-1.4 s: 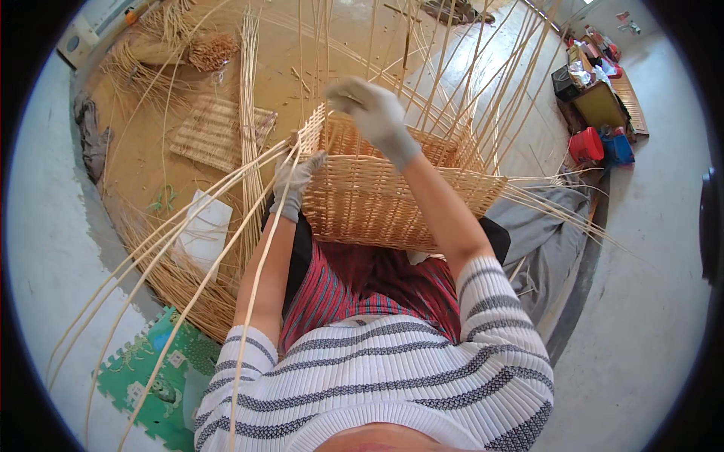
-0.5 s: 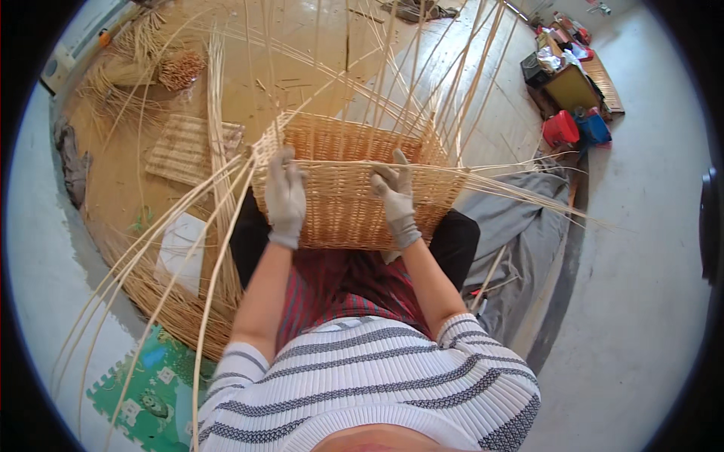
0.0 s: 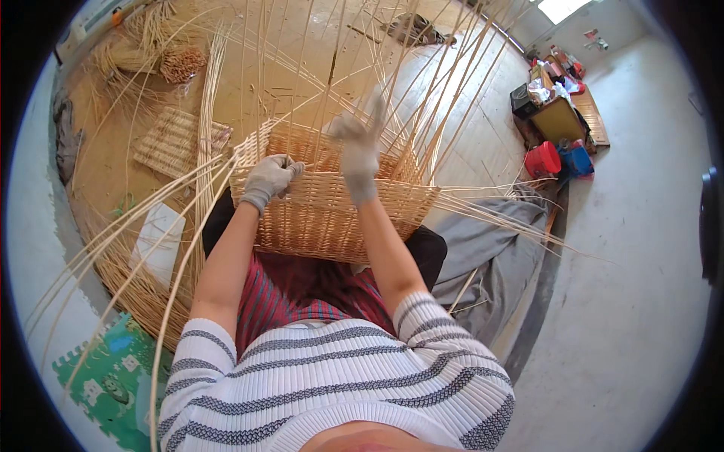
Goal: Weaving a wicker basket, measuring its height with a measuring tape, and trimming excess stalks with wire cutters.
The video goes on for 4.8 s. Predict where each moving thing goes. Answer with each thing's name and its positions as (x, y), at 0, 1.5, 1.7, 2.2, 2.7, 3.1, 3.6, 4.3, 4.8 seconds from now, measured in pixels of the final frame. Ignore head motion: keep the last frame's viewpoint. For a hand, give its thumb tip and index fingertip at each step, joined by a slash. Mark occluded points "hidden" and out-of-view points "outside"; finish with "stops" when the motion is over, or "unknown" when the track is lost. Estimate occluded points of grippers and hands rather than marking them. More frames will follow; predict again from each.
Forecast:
left hand: (302, 162)/(294, 172) (376, 169)/(375, 156) (398, 178)/(394, 178) (351, 191)/(347, 175) (218, 199)/(216, 187) (224, 197)/(220, 182) (241, 197)/(240, 190) (289, 164)/(283, 165) (326, 161)/(316, 167)
right hand: (346, 133)/(366, 105) (446, 204)/(447, 200) (439, 148)/(458, 126) (407, 201)/(426, 177) (203, 254)/(176, 248) (208, 269)/(201, 276) (343, 154)/(351, 141) (369, 178)/(369, 172) (358, 151)/(368, 135)

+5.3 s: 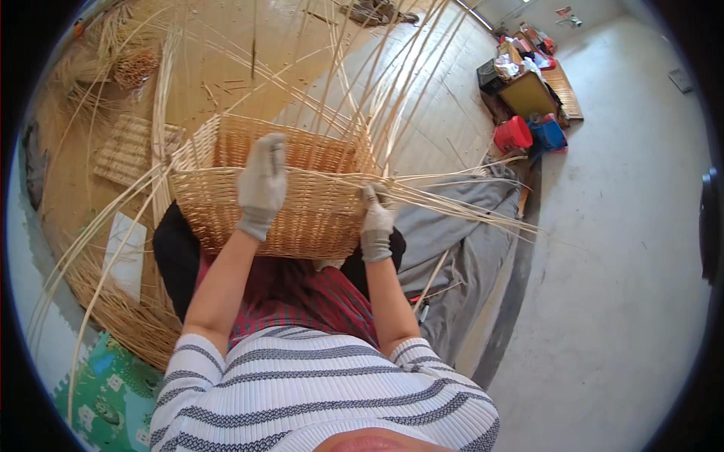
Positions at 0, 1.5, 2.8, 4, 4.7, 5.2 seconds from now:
left hand: (285, 150)/(274, 143) (316, 153)/(332, 113) (304, 216)/(323, 188) (178, 167)/(158, 158) (167, 147)/(165, 129) (193, 152)/(187, 132)
right hand: (363, 189)/(366, 186) (327, 140)/(342, 123) (396, 210)/(395, 198) (348, 228)/(345, 218) (168, 245)/(170, 241) (284, 149)/(281, 148)

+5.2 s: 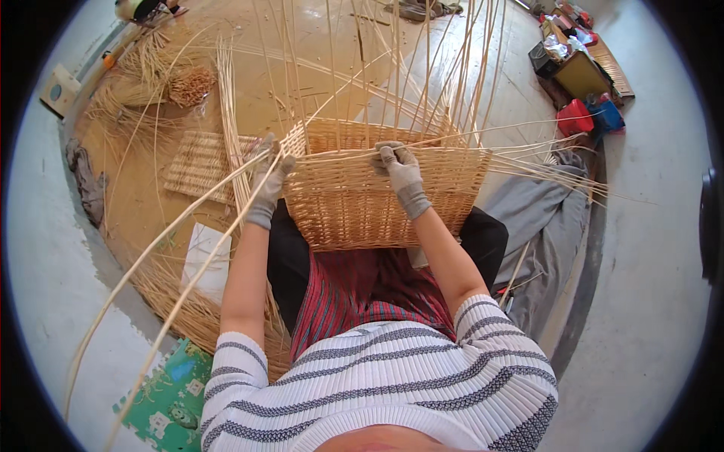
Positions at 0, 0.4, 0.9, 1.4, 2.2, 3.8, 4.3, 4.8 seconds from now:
left hand: (289, 160)/(277, 141) (296, 149)/(289, 142) (294, 147)/(284, 137) (293, 161)/(273, 154) (372, 176)/(395, 146) (403, 194)/(408, 178) (288, 194)/(272, 162) (284, 193)/(268, 161)
right hand: (382, 152)/(378, 151) (292, 77)/(283, 54) (349, 157)/(350, 147) (323, 166)/(321, 147) (427, 137)/(441, 114) (473, 172)/(486, 151) (281, 116)/(314, 113) (287, 100)/(286, 91)

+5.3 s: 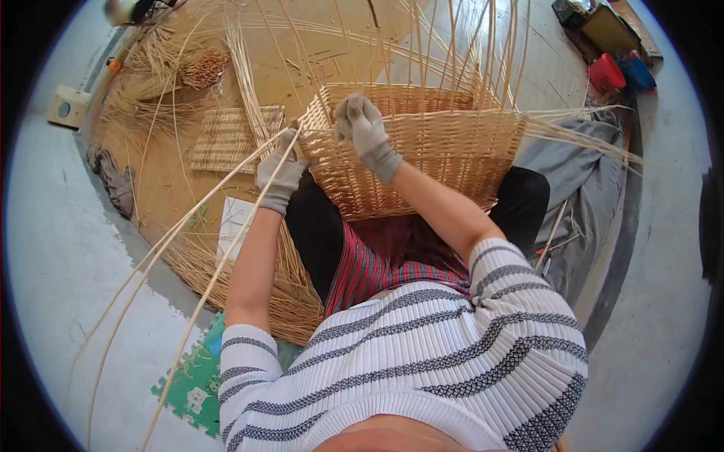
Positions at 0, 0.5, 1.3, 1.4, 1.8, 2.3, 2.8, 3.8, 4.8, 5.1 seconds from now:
left hand: (314, 160)/(293, 134) (345, 118)/(337, 114) (391, 134)/(396, 97) (391, 132)/(395, 95) (434, 134)/(452, 104) (488, 131)/(503, 116) (283, 142)/(280, 142) (294, 151)/(301, 130) (316, 133)/(311, 125) (313, 131)/(309, 124)
right hand: (347, 93)/(334, 109) (408, 119)/(413, 114) (449, 79)/(470, 52) (466, 85)/(492, 63) (509, 82)/(535, 63) (519, 110)/(525, 109) (448, 142)/(447, 127) (266, 202)/(280, 194) (376, 106)/(376, 77) (333, 106)/(341, 85)

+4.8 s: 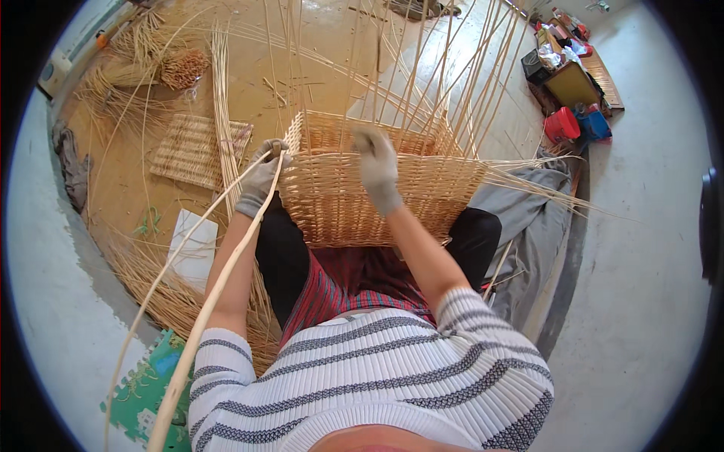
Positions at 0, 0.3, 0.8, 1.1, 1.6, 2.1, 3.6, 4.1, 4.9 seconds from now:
left hand: (290, 157)/(285, 148) (286, 154)/(282, 146) (334, 183)/(350, 149) (330, 167)/(346, 146) (388, 171)/(405, 142) (434, 182)/(454, 160) (268, 144)/(269, 148) (289, 164)/(287, 149) (319, 144)/(316, 149)
right hand: (355, 139)/(360, 112) (310, 133)/(320, 114) (394, 156)/(404, 144) (409, 127)/(425, 105) (460, 163)/(472, 151) (476, 190)/(490, 175) (227, 91)/(224, 89) (383, 150)/(378, 149) (402, 121)/(422, 98)

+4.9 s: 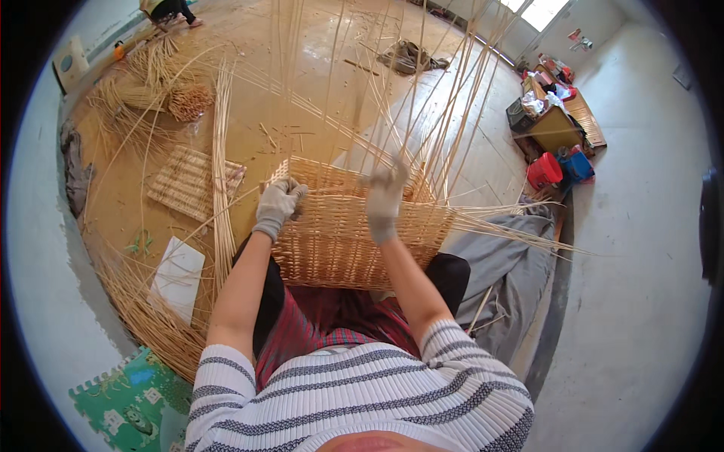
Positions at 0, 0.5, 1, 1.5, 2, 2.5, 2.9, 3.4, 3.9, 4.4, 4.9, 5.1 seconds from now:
left hand: (302, 189)/(298, 193) (350, 184)/(338, 183) (381, 222)/(395, 193) (268, 217)/(247, 207) (248, 218)/(245, 201) (261, 152)/(276, 165) (242, 151)/(267, 156) (274, 187)/(272, 193) (291, 194)/(281, 179) (281, 182)/(285, 187) (322, 255)/(325, 257) (331, 288)/(330, 282)
right hand: (373, 170)/(393, 148) (387, 159)/(409, 131) (445, 185)/(466, 166) (303, 248)/(293, 231) (207, 252)/(191, 206) (235, 292)/(237, 278) (334, 186)/(331, 186) (297, 122)/(300, 101) (373, 195)/(367, 195) (366, 201)/(360, 198) (371, 200)/(367, 198) (373, 202)/(369, 199)

